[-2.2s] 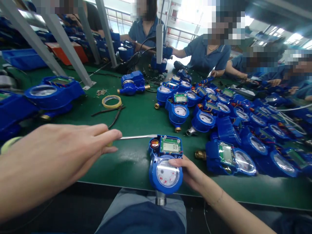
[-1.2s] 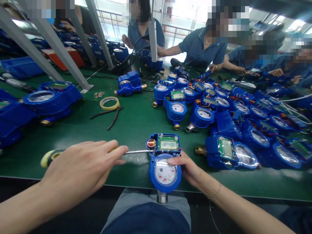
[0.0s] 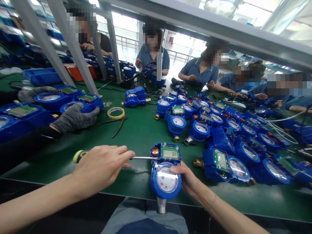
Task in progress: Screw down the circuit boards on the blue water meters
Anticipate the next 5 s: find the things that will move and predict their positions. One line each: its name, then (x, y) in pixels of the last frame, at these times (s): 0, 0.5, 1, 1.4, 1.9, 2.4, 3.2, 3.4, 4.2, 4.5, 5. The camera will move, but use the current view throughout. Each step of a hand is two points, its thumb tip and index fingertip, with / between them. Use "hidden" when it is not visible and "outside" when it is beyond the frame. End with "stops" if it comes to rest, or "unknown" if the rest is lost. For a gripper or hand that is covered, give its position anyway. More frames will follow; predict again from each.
yellow and black screwdriver: (108, 157) (106, 155) (99, 151) (148, 136) stops
dark-handled cutting pliers: (117, 124) (117, 124) (117, 124) (117, 124) (122, 130) (132, 130) (153, 138) hidden hidden hidden hidden
left hand: (128, 161)/(131, 158) (129, 158)/(130, 159) (114, 150)/(122, 147) (128, 134)/(126, 125) (118, 137)/(121, 128) (119, 145)/(136, 139) (133, 150)/(139, 149) (133, 151)/(142, 148) (139, 148)/(140, 139) (139, 147)/(141, 147) (131, 152)/(141, 149)
right hand: (171, 170)/(163, 158) (171, 169)/(165, 159) (172, 168)/(162, 160) (172, 167)/(163, 161) (173, 161)/(169, 146) (163, 187)/(175, 147) (164, 178)/(176, 161) (163, 179)/(176, 163) (163, 179)/(175, 163) (163, 179)/(174, 163) (164, 183)/(175, 165)

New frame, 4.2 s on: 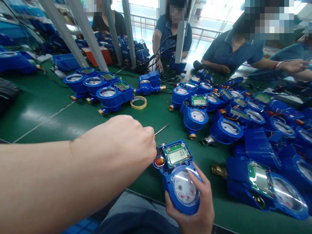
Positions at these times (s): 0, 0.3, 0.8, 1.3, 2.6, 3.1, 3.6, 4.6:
blue water meter with silver fitting: (180, 177) (180, 177) (180, 179) (182, 181) (183, 172) (183, 173) (187, 173) (194, 191)
left hand: (145, 145)/(148, 134) (144, 145)/(147, 144) (134, 151)/(147, 147) (154, 145)/(155, 147) (153, 139)/(163, 144) (153, 140)/(163, 142) (146, 131)/(156, 130) (187, 178)/(187, 154)
right hand: (171, 187)/(188, 172) (171, 187)/(188, 172) (172, 193)/(189, 175) (167, 167)/(175, 139) (178, 168)/(185, 148) (180, 168)/(187, 150) (180, 171)/(187, 148) (195, 175)/(198, 152)

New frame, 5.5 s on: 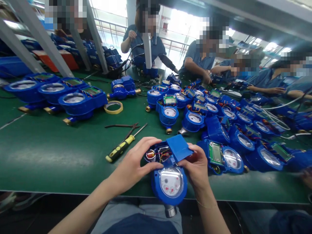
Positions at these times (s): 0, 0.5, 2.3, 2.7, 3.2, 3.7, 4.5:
blue water meter with silver fitting: (168, 174) (165, 171) (167, 117) (160, 145) (153, 150) (157, 155) (158, 153)
left hand: (161, 164)/(162, 142) (152, 153)/(156, 141) (164, 135)/(161, 108) (160, 145)/(152, 133) (157, 148)/(154, 143) (155, 153)/(148, 146) (126, 137)/(128, 135)
right hand: (177, 162)/(190, 148) (175, 158)/(190, 143) (168, 116)/(164, 112) (167, 131)/(161, 132) (142, 133)/(157, 115) (158, 132)/(166, 116) (177, 129)/(175, 120)

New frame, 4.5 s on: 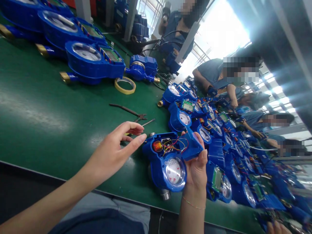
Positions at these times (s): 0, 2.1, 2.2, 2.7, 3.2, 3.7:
left hand: (146, 135)/(143, 130) (156, 138)/(155, 135) (157, 138)/(156, 135) (161, 135)/(160, 133) (182, 121)/(186, 126) (174, 128)/(178, 130)
right hand: (204, 148)/(196, 133) (208, 150)/(188, 134) (209, 150)/(188, 134) (208, 147)/(197, 134) (192, 144)/(193, 129) (179, 153)/(194, 133)

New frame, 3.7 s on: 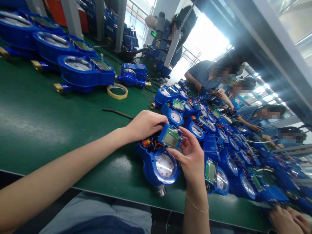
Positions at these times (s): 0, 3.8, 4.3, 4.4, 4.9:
blue water meter with silver fitting: (161, 158) (161, 149) (157, 157) (158, 157) (156, 143)
left hand: (163, 124)/(167, 126) (156, 134)/(161, 127) (155, 156)/(135, 140) (156, 156)/(136, 143) (154, 145)/(136, 131)

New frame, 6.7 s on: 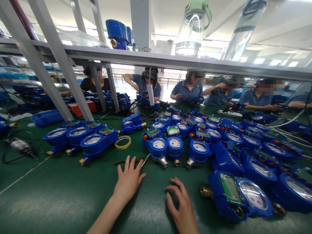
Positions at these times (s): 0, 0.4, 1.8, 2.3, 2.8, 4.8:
yellow and black screwdriver: (138, 170) (121, 167) hidden hidden hidden hidden
dark-handled cutting pliers: (127, 163) (107, 165) (118, 148) stops
left hand: (143, 170)/(143, 159) (125, 168)/(127, 158) (141, 147)/(139, 143) (141, 148)/(140, 143) unknown
right hand: (170, 194)/(166, 190) (166, 197)/(161, 194) (152, 178)/(143, 176) (163, 185)/(155, 179) (171, 179)/(167, 181) (155, 183)/(155, 185)

